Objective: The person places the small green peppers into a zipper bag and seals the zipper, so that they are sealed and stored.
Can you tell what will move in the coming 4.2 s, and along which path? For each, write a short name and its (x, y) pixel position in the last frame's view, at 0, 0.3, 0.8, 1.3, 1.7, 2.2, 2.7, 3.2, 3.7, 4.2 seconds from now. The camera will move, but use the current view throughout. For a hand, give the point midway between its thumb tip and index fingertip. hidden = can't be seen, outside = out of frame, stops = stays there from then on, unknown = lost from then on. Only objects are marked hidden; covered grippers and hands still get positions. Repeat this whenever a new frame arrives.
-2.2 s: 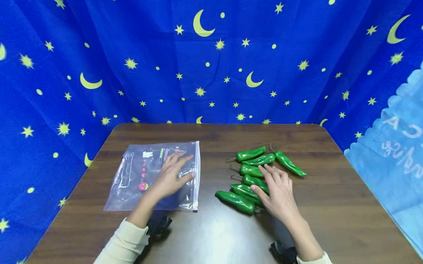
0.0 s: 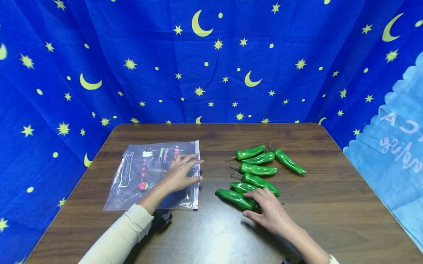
left hand: (201, 170) (202, 173) (200, 175) (200, 175) (199, 175) (200, 175) (200, 174) (196, 176) (194, 174) (191, 173)

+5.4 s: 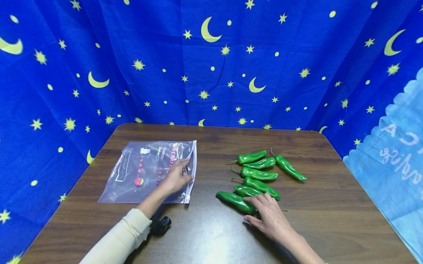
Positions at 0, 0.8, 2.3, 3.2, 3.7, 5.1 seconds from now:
clear printed zipper bag: (151, 172) (152, 172) (156, 174) (160, 172) (159, 171) (161, 167)
small green pepper: (237, 202) (236, 202) (227, 180) (218, 169) (209, 170) (193, 161)
left hand: (188, 168) (188, 166) (190, 168) (191, 165) (190, 164) (187, 158)
right hand: (243, 209) (245, 208) (238, 181) (227, 170) (217, 170) (198, 159)

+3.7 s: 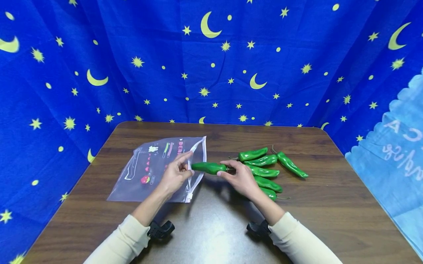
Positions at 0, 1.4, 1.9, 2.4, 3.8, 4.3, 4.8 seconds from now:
small green pepper: (210, 168) (193, 159) (190, 160) (187, 163) stops
small green pepper: (266, 194) (266, 194) (266, 194) (266, 194) (266, 194) (255, 191) (255, 193)
left hand: (191, 163) (188, 157) (187, 156) (184, 155) stops
right hand: (218, 168) (198, 157) (193, 157) (203, 158) (259, 186) (263, 191) (264, 194)

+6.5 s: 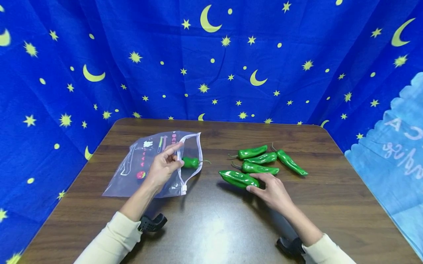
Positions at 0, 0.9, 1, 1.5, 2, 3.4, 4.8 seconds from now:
small green pepper: (239, 180) (224, 173) (223, 173) (217, 170) (211, 168) (194, 162) (187, 165)
right hand: (247, 181) (231, 174) (230, 174) (224, 173) (218, 169) (197, 161) (207, 163)

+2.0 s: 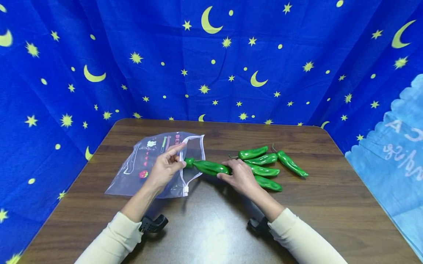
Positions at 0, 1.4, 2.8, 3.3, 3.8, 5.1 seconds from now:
small green pepper: (211, 169) (194, 163) (188, 166) stops
right hand: (218, 170) (197, 162) (208, 163) (221, 166) (233, 169) (260, 179)

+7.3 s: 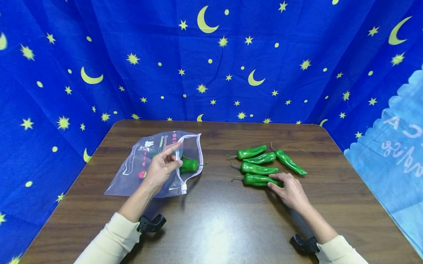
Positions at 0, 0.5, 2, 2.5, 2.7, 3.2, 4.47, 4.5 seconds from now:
small green pepper: (261, 180) (255, 175) (231, 167) (224, 167) (221, 167) (214, 168) (199, 160) (199, 160)
right hand: (268, 180) (263, 176) (237, 167) (230, 167) (227, 167) (218, 167) (197, 159) (196, 159)

